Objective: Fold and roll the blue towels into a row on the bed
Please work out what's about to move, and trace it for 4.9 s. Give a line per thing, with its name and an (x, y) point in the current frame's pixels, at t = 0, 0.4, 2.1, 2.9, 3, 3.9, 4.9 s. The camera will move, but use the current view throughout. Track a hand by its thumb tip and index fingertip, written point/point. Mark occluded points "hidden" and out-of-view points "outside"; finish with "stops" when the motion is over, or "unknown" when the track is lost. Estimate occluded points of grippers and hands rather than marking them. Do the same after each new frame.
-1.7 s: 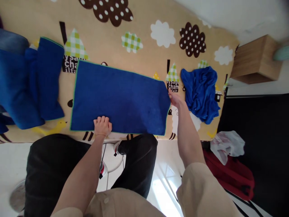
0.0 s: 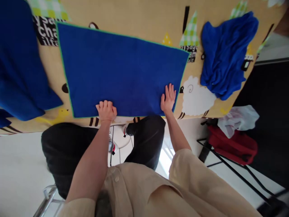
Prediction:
blue towel with green trim: (122, 74) (122, 74) (122, 74) (122, 74) (122, 74) (125, 82) (129, 77)
left hand: (113, 108)/(112, 106) (113, 107)/(112, 105) (110, 172)/(113, 161) (72, 175)/(43, 169) (72, 171)/(42, 165) (135, 54)/(136, 47) unknown
right hand: (159, 93)/(161, 84) (163, 105)/(169, 98) (136, 154)/(139, 143) (126, 119)/(124, 120) (127, 115)/(125, 116) (126, 112)/(124, 113) (129, 117)/(127, 117)

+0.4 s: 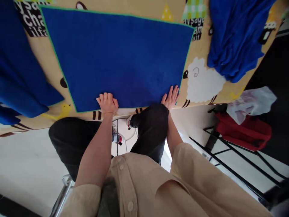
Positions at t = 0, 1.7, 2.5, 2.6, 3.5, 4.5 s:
blue towel with green trim: (118, 61) (118, 61) (118, 61) (118, 61) (125, 72) (128, 65)
left hand: (114, 99)/(113, 97) (116, 160)/(118, 151) (81, 164)/(54, 159) (80, 160)/(53, 155) (131, 36)/(132, 28) unknown
right hand: (165, 93)/(172, 85) (140, 143)/(142, 132) (127, 110)/(126, 111) (129, 105)/(126, 107) (128, 103)/(125, 104) (131, 107)/(128, 108)

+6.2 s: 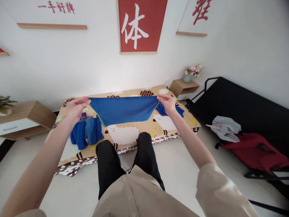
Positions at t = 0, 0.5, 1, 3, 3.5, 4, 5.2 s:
blue towel with green trim: (124, 110) (126, 114) (130, 120) (129, 127) stops
left hand: (93, 102)/(89, 98) (94, 103)/(92, 100) (99, 115)/(98, 115) unknown
right hand: (157, 97)/(158, 96) (159, 99)/(160, 97) (157, 110)/(158, 109) (146, 131)/(150, 133) (146, 131)/(149, 132) (139, 117)/(142, 118) (139, 116)/(141, 116)

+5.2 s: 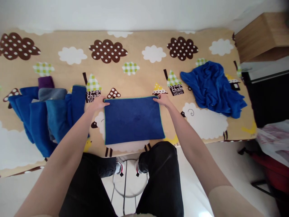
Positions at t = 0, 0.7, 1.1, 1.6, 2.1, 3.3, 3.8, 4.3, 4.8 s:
left hand: (110, 103)/(106, 102) (123, 109)/(121, 100) (131, 132)/(133, 122) (89, 168)/(91, 159) (99, 177)/(89, 162) (102, 137)/(99, 136) (105, 137)/(102, 135) (100, 140)/(104, 137) unknown
right hand: (153, 99)/(157, 100) (143, 106)/(143, 98) (134, 127)/(133, 118) (170, 145)/(166, 144) (168, 158)/(167, 149) (162, 131)/(165, 131) (161, 132)/(164, 131) (164, 135)/(160, 132) (162, 139)/(160, 133)

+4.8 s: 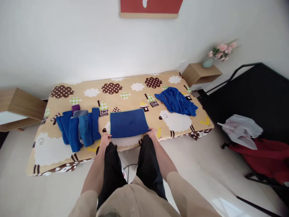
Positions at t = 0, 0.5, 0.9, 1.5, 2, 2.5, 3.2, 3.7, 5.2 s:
right hand: (149, 132)/(148, 130) (147, 128)/(146, 127) (148, 126)/(148, 126) (148, 126)/(148, 125) (148, 127)/(150, 127) (149, 128)/(150, 128) (150, 128)/(150, 126) (148, 132)/(146, 127) (149, 125)/(150, 125)

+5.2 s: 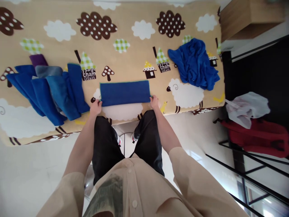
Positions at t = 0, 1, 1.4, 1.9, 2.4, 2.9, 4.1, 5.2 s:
left hand: (101, 102)/(101, 103) (102, 104)/(100, 101) (108, 107)/(107, 102) (103, 105)/(107, 102) (101, 104)/(106, 101) (103, 103)/(102, 100) (101, 104)/(100, 102) (105, 106)/(107, 101)
right hand: (151, 97)/(151, 97) (152, 99)/(152, 97) (145, 103)/(146, 98) (150, 100)/(147, 97) (152, 100)/(147, 96) (149, 99)/(149, 96) (150, 98)/(153, 97) (148, 101)/(146, 98)

